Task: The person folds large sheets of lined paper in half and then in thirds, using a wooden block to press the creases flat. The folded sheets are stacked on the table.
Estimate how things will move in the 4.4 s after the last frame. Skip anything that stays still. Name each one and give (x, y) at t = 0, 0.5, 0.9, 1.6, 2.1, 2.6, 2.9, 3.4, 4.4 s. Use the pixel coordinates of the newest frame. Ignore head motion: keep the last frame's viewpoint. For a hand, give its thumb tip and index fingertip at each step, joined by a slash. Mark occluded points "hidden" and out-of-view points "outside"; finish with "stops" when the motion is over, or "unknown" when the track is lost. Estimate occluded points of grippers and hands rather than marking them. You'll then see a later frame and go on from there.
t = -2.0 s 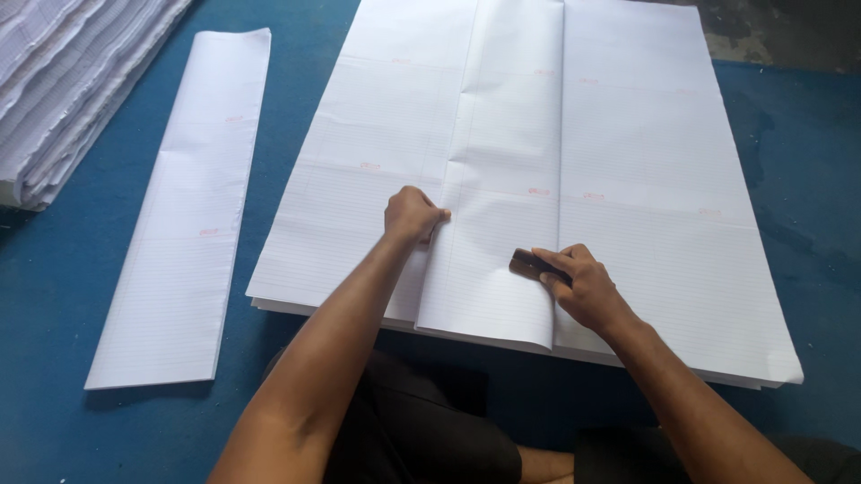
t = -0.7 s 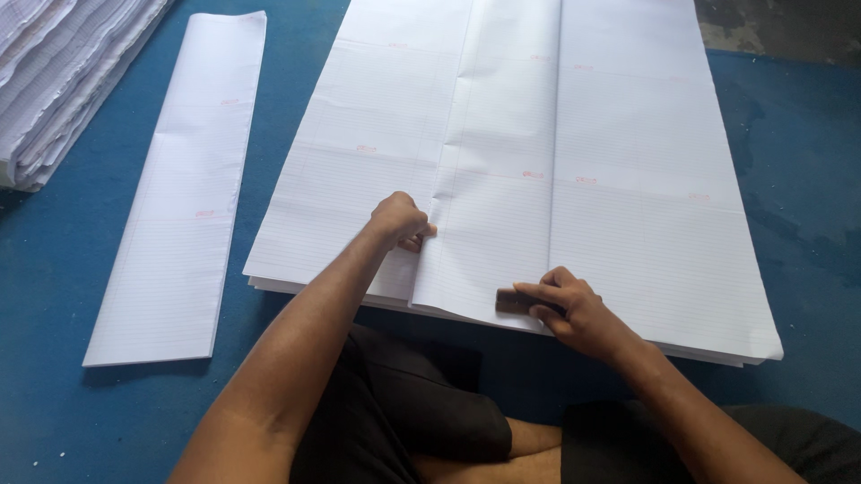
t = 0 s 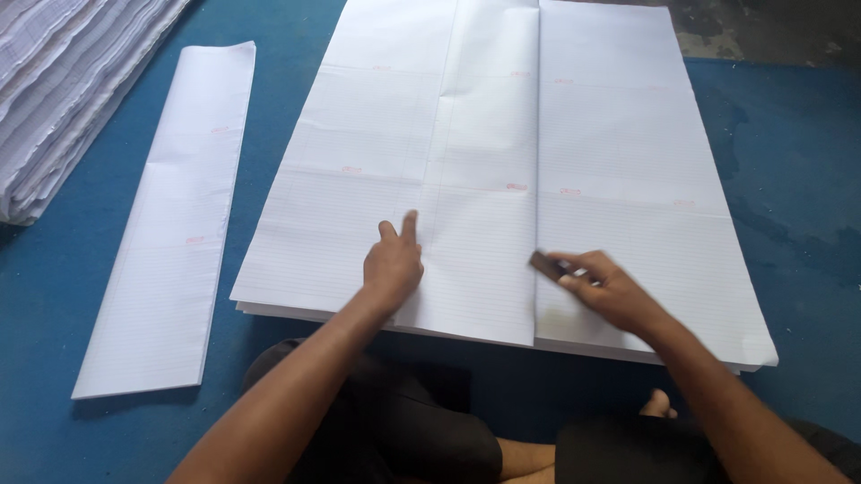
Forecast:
dark wooden block: (560, 273) (711, 253) (768, 278) hidden hidden hidden hidden hidden hidden
folded lined paper bundle: (480, 167) (477, 164) (480, 170) (475, 175) (467, 171) (449, 159) (399, 170) (373, 186) (227, 196)
left hand: (414, 251)/(407, 220) (413, 250)/(415, 228) (460, 252)/(472, 237) (535, 235)/(518, 191) (515, 183)/(508, 170) (470, 101)/(469, 108) (391, 89)/(386, 95) (334, 179)/(331, 176) (169, 176)/(169, 165)
right hand: (565, 284)/(553, 261) (705, 242)/(715, 225) (774, 274)/(783, 245) (748, 279)/(767, 268) (645, 225)/(657, 203) (473, 189)/(464, 213) (434, 181)/(423, 200) (415, 202)/(421, 213) (264, 202)/(278, 178)

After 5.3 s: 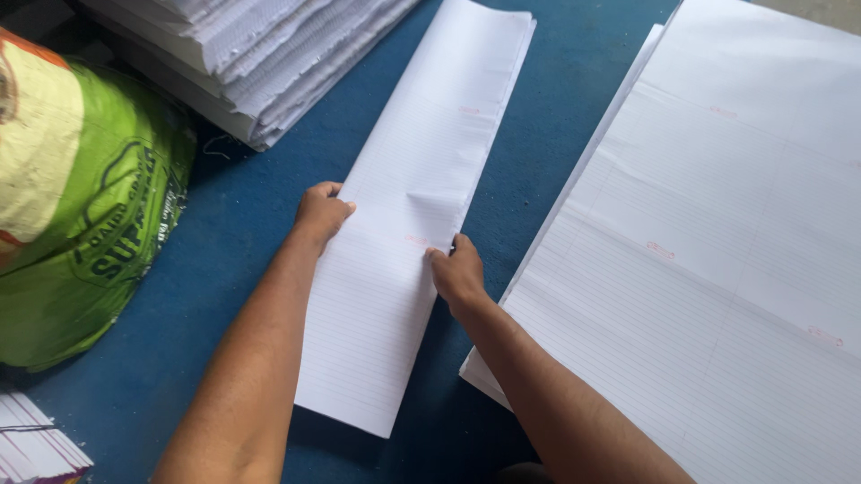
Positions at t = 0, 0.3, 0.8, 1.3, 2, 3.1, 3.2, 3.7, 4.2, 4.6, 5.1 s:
folded lined paper bundle: (402, 215) (403, 212) (405, 215) (403, 213) (416, 189) stops
bunch of large lined sheets: (727, 249) (727, 249) (727, 249) (727, 249) (727, 249) (727, 249) (727, 249) (727, 249) (727, 249) (727, 249) (660, 229)
left hand: (354, 207)/(348, 191) (356, 206)/(348, 190) (362, 209)/(355, 198) (365, 212)/(357, 205) (421, 193)/(425, 166) (721, 275)/(736, 254) (758, 301)/(773, 277) outside outside outside outside
right hand: (431, 249)/(445, 240) (432, 246)/(450, 236) (429, 251)/(458, 242) (423, 252)/(446, 253) (443, 222)/(470, 208) (726, 304)/(729, 281) (764, 326)/(764, 301) outside outside outside outside

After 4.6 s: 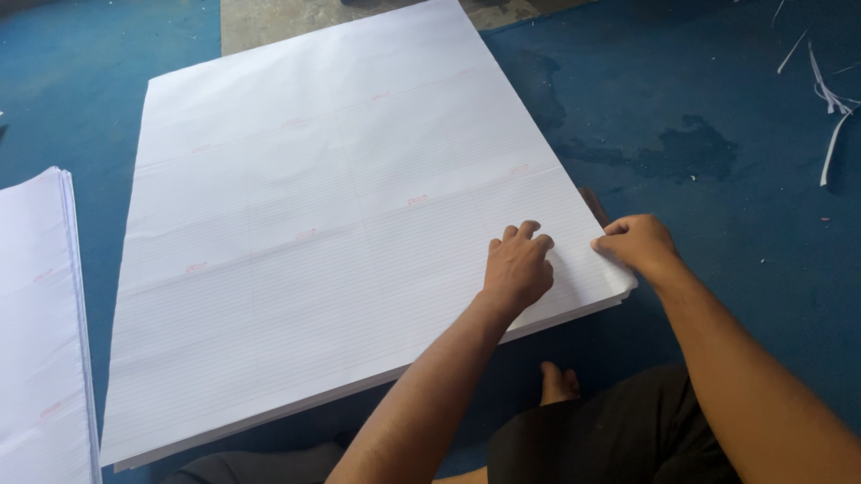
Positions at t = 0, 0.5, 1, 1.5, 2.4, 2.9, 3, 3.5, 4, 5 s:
bunch of large lined sheets: (336, 208) (337, 210) (328, 215) (330, 212) (330, 219) (322, 224) (320, 222) (311, 222) stops
left hand: (537, 266)/(548, 246) (548, 254)/(542, 248) (563, 222)/(554, 230) (551, 218)/(545, 229) (542, 209)/(535, 202) (502, 180)/(507, 186) (487, 173)/(497, 179) (433, 153)/(458, 160) (418, 151)/(447, 156) (423, 144)/(442, 154)
right hand: (595, 242)/(605, 235) (582, 231)/(590, 234) (595, 189)/(560, 223) (593, 191)/(587, 203) (606, 278)/(616, 303) (530, 278)/(547, 287) (517, 291)/(530, 298) (540, 320)/(573, 326) (546, 325)/(578, 331) (542, 317)/(572, 325)

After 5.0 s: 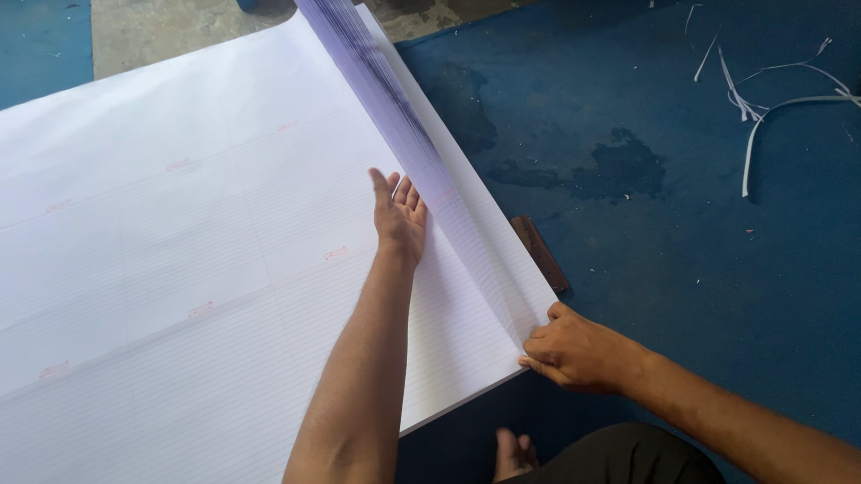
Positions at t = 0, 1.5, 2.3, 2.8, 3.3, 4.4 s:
left hand: (373, 173)/(396, 177) (427, 182)/(436, 183) (424, 173)/(429, 174) (431, 178)/(429, 171) (430, 194)/(412, 162) (433, 183)/(432, 173)

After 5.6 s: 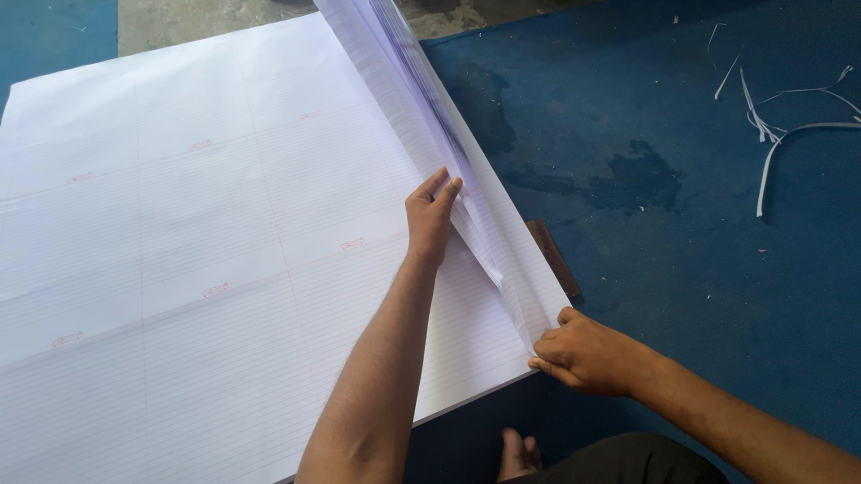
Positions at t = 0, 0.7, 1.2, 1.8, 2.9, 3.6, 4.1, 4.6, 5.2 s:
bunch of large lined sheets: (254, 253) (255, 251) (256, 248) (258, 247) (257, 240) (270, 248) (281, 240) (288, 228) (303, 206)
left hand: (458, 180)/(448, 170) (456, 186)/(441, 164) (460, 173)/(459, 168) (457, 175)/(462, 178) (449, 168)/(456, 167) (468, 181)/(473, 181) (549, 335)/(602, 385) (243, 405)/(269, 396) outside
right hand: (530, 368)/(558, 374) (530, 367)/(559, 375) (530, 365)/(556, 372) (530, 363)/(559, 370) (501, 233)/(506, 232) (536, 265)/(538, 255) (550, 246)/(548, 237) (552, 241)/(552, 229) (560, 251)/(567, 240)

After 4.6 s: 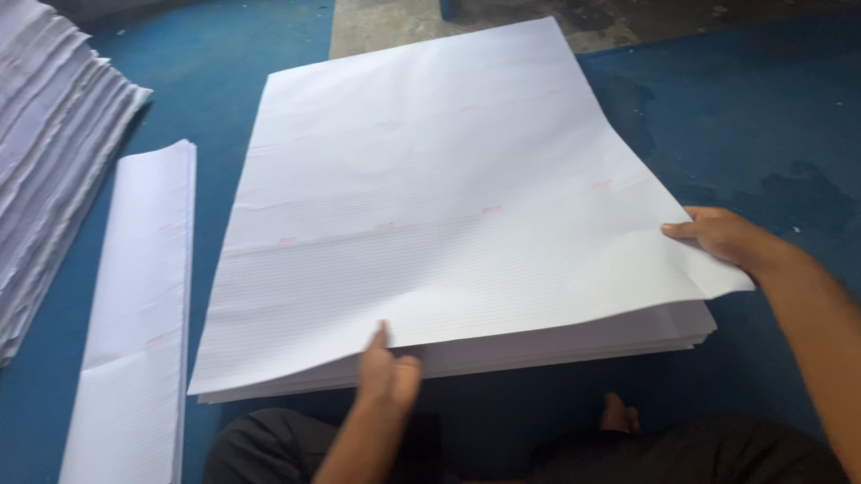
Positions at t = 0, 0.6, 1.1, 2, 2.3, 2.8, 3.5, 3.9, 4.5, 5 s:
bunch of large lined sheets: (430, 195) (443, 180) (453, 182) (458, 188) (452, 186) (429, 173) (404, 77) (424, 162) (463, 213) (462, 207)
left hand: (380, 325)/(396, 329) (177, 339)/(209, 342) (240, 264)/(231, 274) (278, 163)/(262, 173) (273, 169)/(264, 171) (256, 134)/(254, 140) (169, 16)/(170, 23) (210, 101)/(205, 105) (256, 199)/(248, 195) (270, 164)/(258, 170)
right hand: (664, 229)/(666, 222) (672, 247)/(683, 240) (652, 199)/(684, 186) (626, 114)/(635, 107) (596, 99)/(625, 92) (565, 51)/(587, 51) outside outside (630, 130)/(640, 119) (617, 104)/(640, 105)

